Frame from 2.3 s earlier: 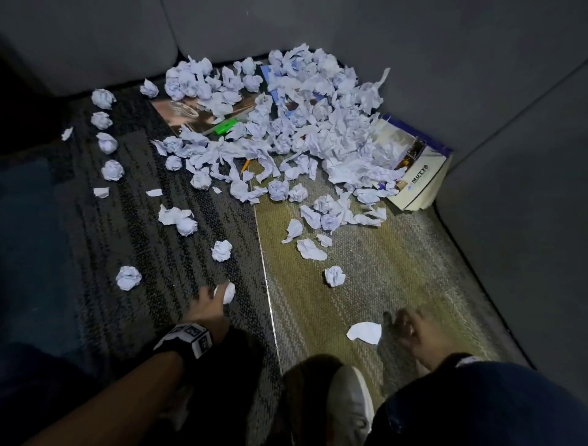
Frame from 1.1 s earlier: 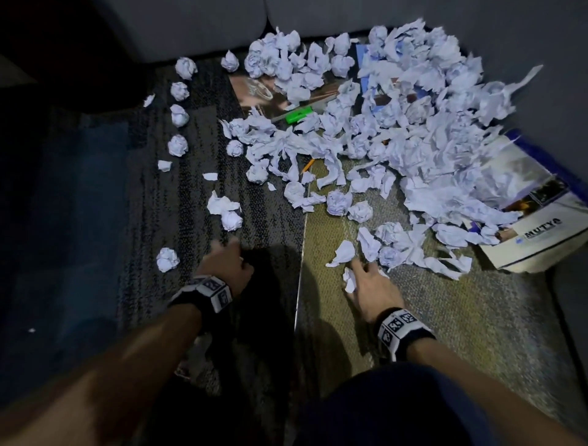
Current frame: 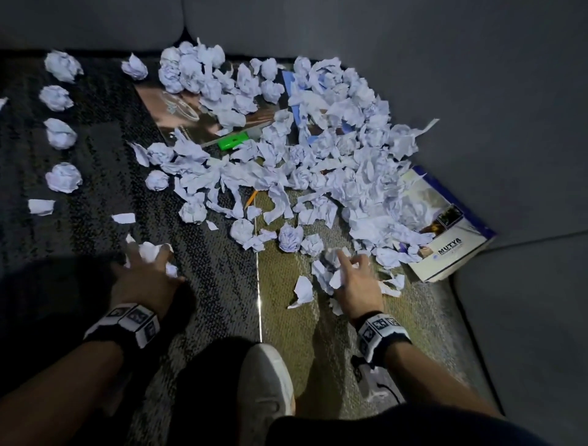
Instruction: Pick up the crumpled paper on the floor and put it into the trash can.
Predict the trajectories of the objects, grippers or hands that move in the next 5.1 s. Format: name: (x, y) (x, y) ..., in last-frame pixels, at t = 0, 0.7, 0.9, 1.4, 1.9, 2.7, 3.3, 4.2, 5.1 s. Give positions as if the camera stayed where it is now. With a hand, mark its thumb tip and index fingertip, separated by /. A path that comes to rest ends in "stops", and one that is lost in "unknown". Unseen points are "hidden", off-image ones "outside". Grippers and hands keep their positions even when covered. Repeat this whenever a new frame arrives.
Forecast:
handful of crumpled paper: (153, 255) (242, 233) (245, 225) (260, 235) (268, 248) (251, 237) (139, 107) outside hidden
handful of crumpled paper: (333, 271) (320, 249) (293, 238) (291, 246) (292, 248) (297, 243) (197, 119) outside hidden
left hand: (183, 289)/(165, 263) (247, 247)/(242, 202) (247, 251)/(257, 207) (270, 240)/(270, 228) (273, 269)/(275, 253) (244, 249)/(254, 239) (143, 122)/(153, 108) outside (3, 131)/(7, 109)
right hand: (343, 287)/(339, 254) (317, 260)/(323, 237) (297, 255)/(293, 211) (301, 257)/(286, 227) (314, 258)/(291, 231) (315, 256)/(301, 231) (217, 128)/(189, 94) outside (98, 105)/(94, 106)

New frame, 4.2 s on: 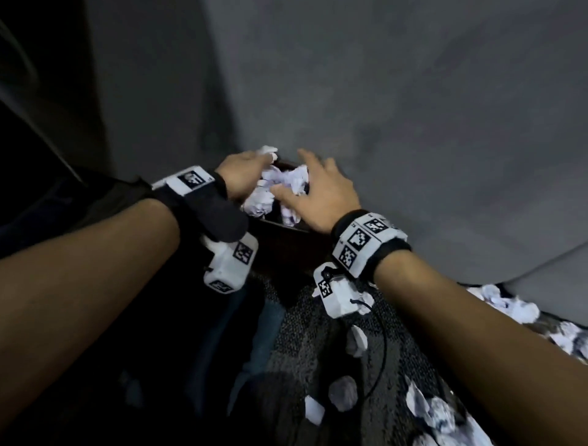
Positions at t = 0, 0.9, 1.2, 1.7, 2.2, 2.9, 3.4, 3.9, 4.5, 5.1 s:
crumpled paper wad: (343, 393) (343, 393) (343, 393) (343, 393) (343, 393) (345, 422) (321, 425) (312, 404) (346, 433) outside
small paper scrap: (320, 290) (320, 290) (333, 293) (366, 295) hidden hidden hidden hidden hidden hidden
crumpled paper wad: hidden hidden hidden hidden hidden (390, 392) (416, 407) (421, 398) (402, 380) (409, 387)
left hand: (272, 159)/(274, 169) (323, 326)/(331, 303) (327, 305)/(327, 297) (363, 318)/(371, 321) (362, 338)/(364, 324) (347, 436)/(345, 415) (324, 436)/(322, 404) (314, 430)/(316, 406) outside outside
right hand: (274, 189)/(300, 154) (411, 348)/(402, 340) (383, 288)/(368, 261) (418, 300)/(434, 287) (415, 356)/(418, 340) (414, 417)/(398, 363) outside/(412, 437) (444, 430)/(454, 373) (416, 430)/(407, 363) (423, 439)/(420, 375)

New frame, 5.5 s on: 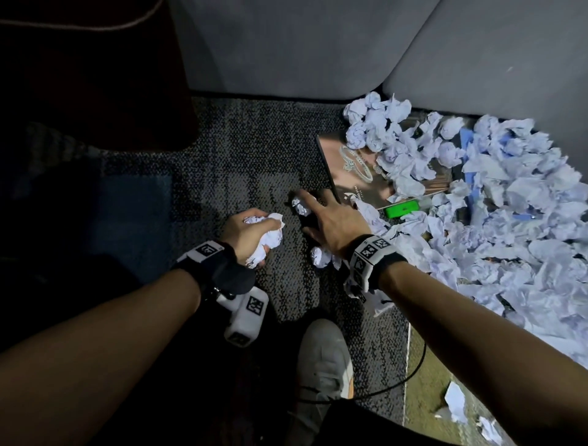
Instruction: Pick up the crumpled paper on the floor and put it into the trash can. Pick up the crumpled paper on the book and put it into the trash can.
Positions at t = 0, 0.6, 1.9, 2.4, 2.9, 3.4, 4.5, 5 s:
crumpled paper wad: (265, 236) (256, 240) (129, 3) (32, 11) hidden hidden hidden hidden
crumpled paper wad: (301, 206) (322, 210) outside (75, 12) hidden hidden hidden hidden
handful of paper scraps: hidden hidden hidden hidden (377, 248) (391, 256) (367, 264) (398, 290)
bunch of crumpled paper: hidden hidden hidden hidden hidden (431, 265) (437, 279) (429, 293)
left hand: (279, 224)/(270, 227) (267, 223)/(264, 228) outside outside (317, 186)/(324, 182) (368, 246)/(401, 222) (343, 265)/(350, 258) (378, 286)/(387, 275)
right hand: (305, 228)/(299, 189) (316, 218)/(317, 200) outside outside (372, 194)/(364, 189) (369, 308)/(358, 290) (441, 285)/(452, 274) (408, 298)/(437, 274)

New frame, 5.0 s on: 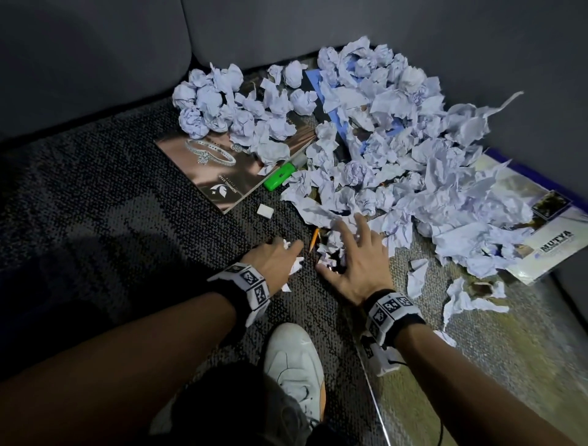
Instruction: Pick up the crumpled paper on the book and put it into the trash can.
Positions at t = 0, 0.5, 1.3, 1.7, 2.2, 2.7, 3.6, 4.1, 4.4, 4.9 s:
handful of paper scraps: (293, 263) (295, 296) (337, 222) (334, 209) (266, 170) hidden hidden hidden hidden hidden
bunch of crumpled paper: (334, 246) (335, 249) (352, 206) (346, 205) (310, 158) hidden hidden hidden hidden hidden
left hand: (284, 265)/(290, 248) (281, 295)/(288, 283) (330, 234)/(330, 212) (323, 221)/(330, 204) (283, 181)/(276, 159) unknown
right hand: (317, 261)/(336, 223) (331, 267)/(338, 244) (344, 217)/(358, 182) (338, 222)/(351, 189) (299, 187)/(313, 156) outside outside (425, 299)/(419, 294) (398, 350)/(391, 339) (418, 318)/(436, 309)

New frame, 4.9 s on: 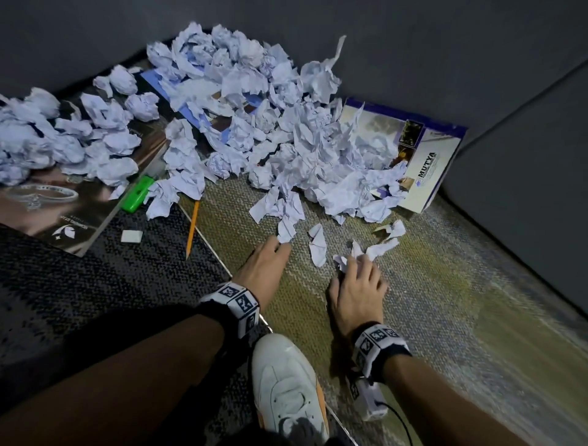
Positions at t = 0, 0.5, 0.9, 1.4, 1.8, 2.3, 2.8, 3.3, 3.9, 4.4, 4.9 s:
bunch of torn paper: (279, 211) (282, 205) (308, 230) (297, 208) (278, 220) (281, 223) (298, 210) (273, 198) outside hidden hidden
bunch of crumpled paper: (347, 193) (347, 193) (347, 193) (348, 185) (340, 183) (326, 187) (333, 189) (337, 181) (90, 104) hidden hidden
left hand: (267, 262)/(282, 258) (325, 261)/(310, 220) (332, 270)/(330, 224) (292, 214)/(289, 212) (276, 237)/(279, 202) (291, 244)/(286, 186) (302, 227)/(304, 189) (275, 206)/(271, 190) outside unknown
right hand: (332, 283)/(348, 267) (364, 229)/(384, 219) (329, 261)/(348, 238) (370, 201)/(366, 173) (321, 194)/(353, 158) (313, 204)/(335, 180) (324, 201)/(328, 190) (327, 185)/(330, 177) (50, 136)/(72, 156) unknown

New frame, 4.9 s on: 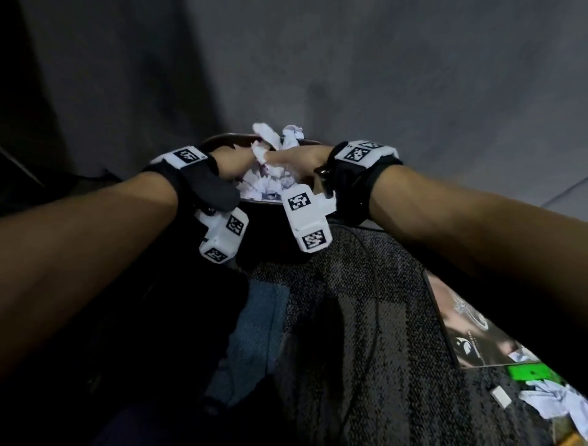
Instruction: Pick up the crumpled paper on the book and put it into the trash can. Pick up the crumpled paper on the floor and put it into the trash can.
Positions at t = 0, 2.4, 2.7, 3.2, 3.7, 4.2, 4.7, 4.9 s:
left hand: (280, 159)/(267, 175) outside/(575, 363) outside outside outside outside outside outside
right hand: (266, 159)/(283, 177) outside outside outside outside outside outside outside

